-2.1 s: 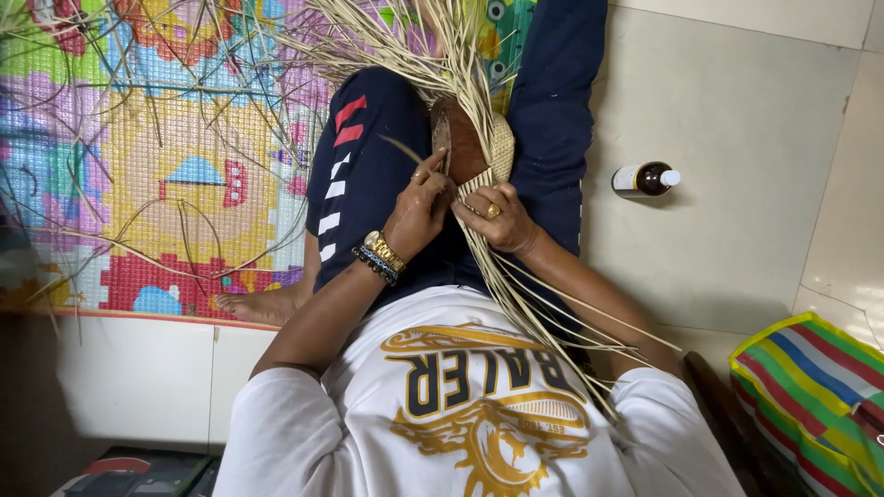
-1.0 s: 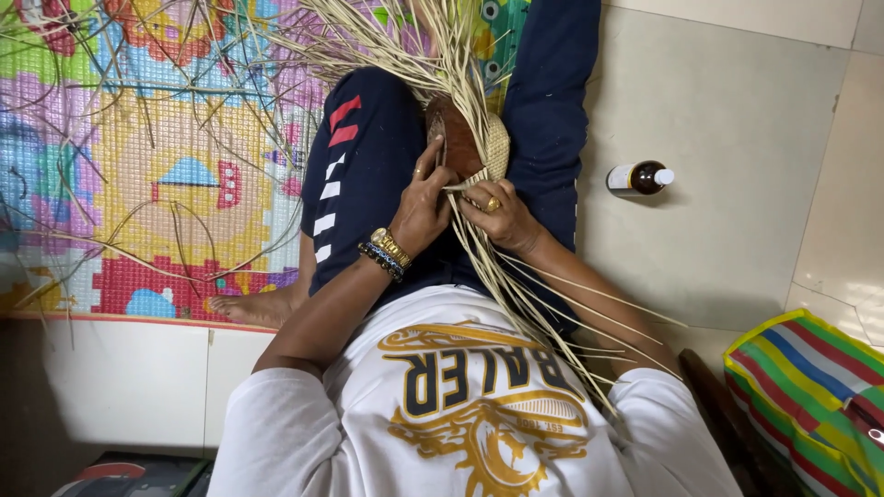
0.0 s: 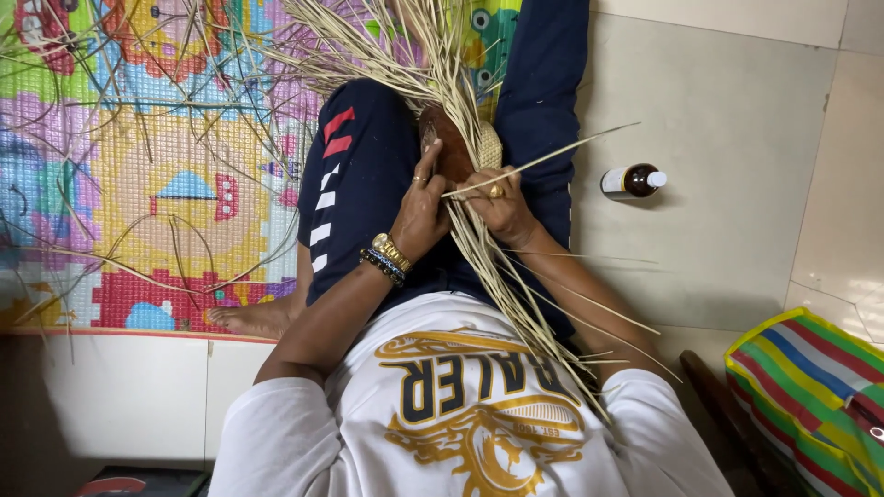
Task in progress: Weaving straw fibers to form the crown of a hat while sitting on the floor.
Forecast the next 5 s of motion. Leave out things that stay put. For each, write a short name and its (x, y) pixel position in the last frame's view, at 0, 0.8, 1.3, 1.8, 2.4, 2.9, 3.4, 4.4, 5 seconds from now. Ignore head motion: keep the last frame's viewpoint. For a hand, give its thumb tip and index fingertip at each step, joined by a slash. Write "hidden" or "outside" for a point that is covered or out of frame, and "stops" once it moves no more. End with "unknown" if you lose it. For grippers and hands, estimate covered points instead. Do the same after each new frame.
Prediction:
left hand: (448, 199)/(452, 190) (463, 196)/(455, 185) (472, 201)/(456, 180) (477, 201)/(463, 172) (478, 195)/(465, 169) (482, 196)/(463, 172) (480, 185)/(469, 168) (428, 74)/(426, 80) (448, 201)/(427, 183)
right hand: (458, 190)/(458, 188) (462, 197)/(465, 194) (461, 190)/(454, 175) (471, 197)/(466, 182) (473, 190)/(464, 179) (476, 198)/(475, 188) (492, 189)/(492, 185) (519, 322)/(531, 317) (594, 214)/(590, 220)

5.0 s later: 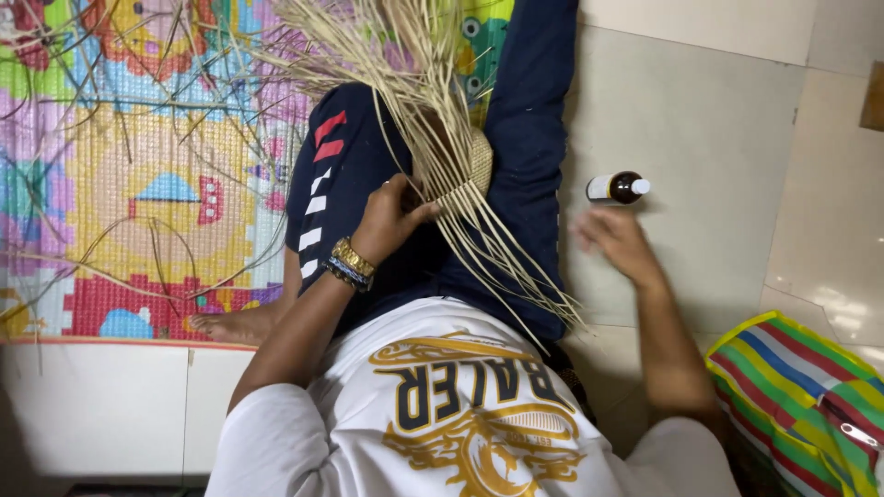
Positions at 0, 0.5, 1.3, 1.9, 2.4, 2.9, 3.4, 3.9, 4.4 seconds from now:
left hand: (439, 211)/(417, 192) (436, 211)/(417, 192) (441, 193)/(442, 200) (431, 212)/(431, 206) (421, 211)/(422, 206) (421, 213)/(423, 207) (414, 202)/(420, 199) (341, 92)/(334, 99) (302, 175)/(300, 171)
right hand: (580, 224)/(576, 230) (476, 182)/(461, 178) (447, 198)/(448, 197) (450, 212)/(472, 169) (442, 208)/(470, 167) (429, 210)/(422, 195) (431, 217)/(429, 211) stops

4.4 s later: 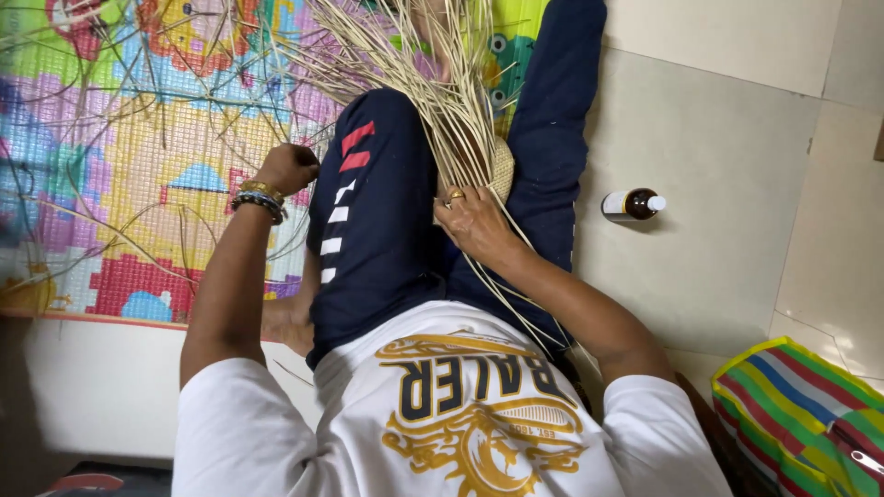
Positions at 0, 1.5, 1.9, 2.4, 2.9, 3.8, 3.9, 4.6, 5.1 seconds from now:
left hand: (320, 171)/(318, 167) (441, 210)/(438, 201) (442, 214)/(445, 204) (441, 205)/(438, 188) (441, 209)/(447, 200) (440, 208)/(452, 198) (441, 208)/(451, 196) (448, 203)/(440, 155) (470, 207)/(470, 187)
right hand: (441, 214)/(441, 206) (446, 214)/(448, 212) (449, 208)/(448, 201) (455, 218)/(451, 218) (454, 211)/(454, 208) (456, 220)/(458, 213) (458, 222)/(459, 213) (465, 212)/(462, 206) (461, 194)/(463, 166)

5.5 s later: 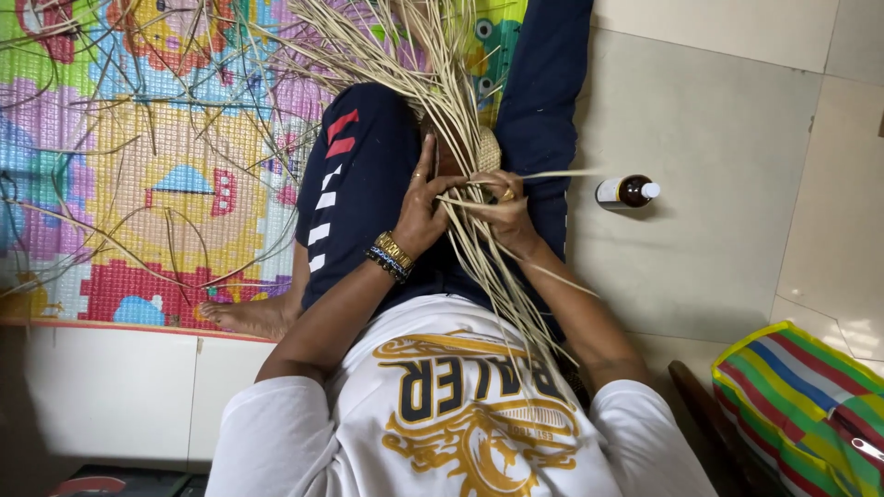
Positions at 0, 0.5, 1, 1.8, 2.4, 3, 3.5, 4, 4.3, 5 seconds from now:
left hand: (450, 195)/(469, 177) (467, 200)/(461, 182) (472, 205)/(464, 178) (468, 197)/(463, 135) (476, 198)/(476, 178) (474, 191)/(476, 177) (475, 191)/(464, 176) (476, 181)/(467, 173) (471, 172)/(470, 163) (437, 92)/(414, 86)
right hand: (455, 208)/(458, 188) (454, 193)/(456, 181) (459, 197)/(458, 189) (464, 184)/(463, 178) (462, 194)/(475, 174) (480, 195)/(477, 192) (474, 201)/(474, 195) (477, 193)/(485, 190) (472, 185)/(484, 187) (596, 333)/(589, 358)

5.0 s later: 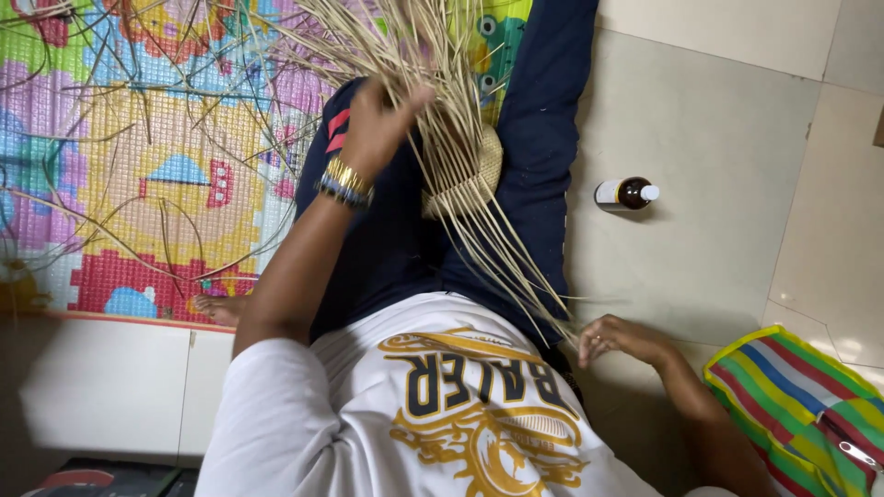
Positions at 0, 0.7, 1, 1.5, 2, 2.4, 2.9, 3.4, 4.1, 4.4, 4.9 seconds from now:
left hand: (433, 92)/(409, 86) (441, 205)/(427, 191) (437, 206)/(413, 199) (461, 197)/(460, 198) (459, 193)/(467, 186) (451, 171)/(457, 171) (433, 202)/(434, 196) (425, 203)/(425, 200) stops
right hand: (590, 332)/(584, 357) (488, 176)/(462, 163) (481, 179)/(478, 174) (469, 177)/(483, 176) (482, 173)/(484, 175) (464, 182)/(464, 180) (469, 195)/(469, 184) (472, 172)/(473, 163) (468, 157)/(475, 163) stops

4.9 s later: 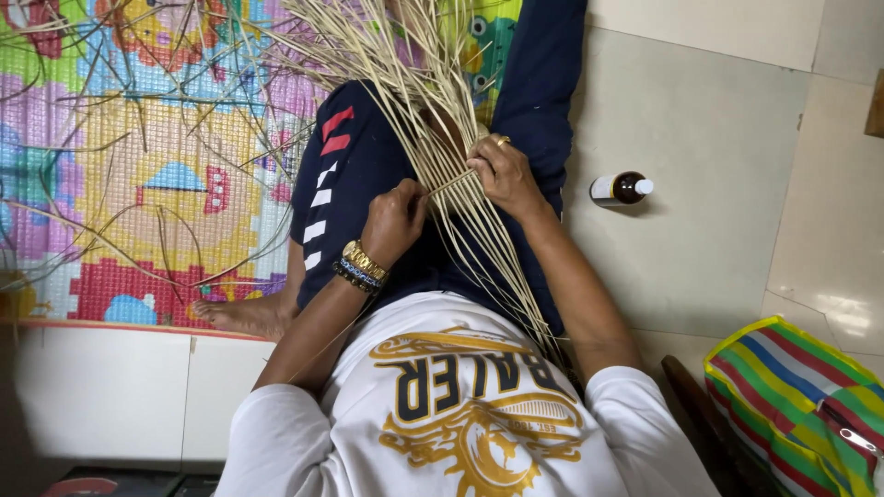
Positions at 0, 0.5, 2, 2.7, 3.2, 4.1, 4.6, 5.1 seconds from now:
left hand: (423, 200)/(422, 197) (423, 198)/(423, 192) (272, 70)/(265, 67) (311, 178)/(310, 177) (436, 186)/(430, 183) (439, 194)/(434, 184) (441, 191)/(434, 184) (446, 187)/(432, 178)
right hand: (465, 157)/(474, 161) (482, 153)/(489, 151) (439, 209)/(433, 186) (427, 212)/(424, 193) (497, 189)/(485, 159) (443, 180)/(445, 182) (451, 182)/(450, 184) (452, 186)/(456, 173)

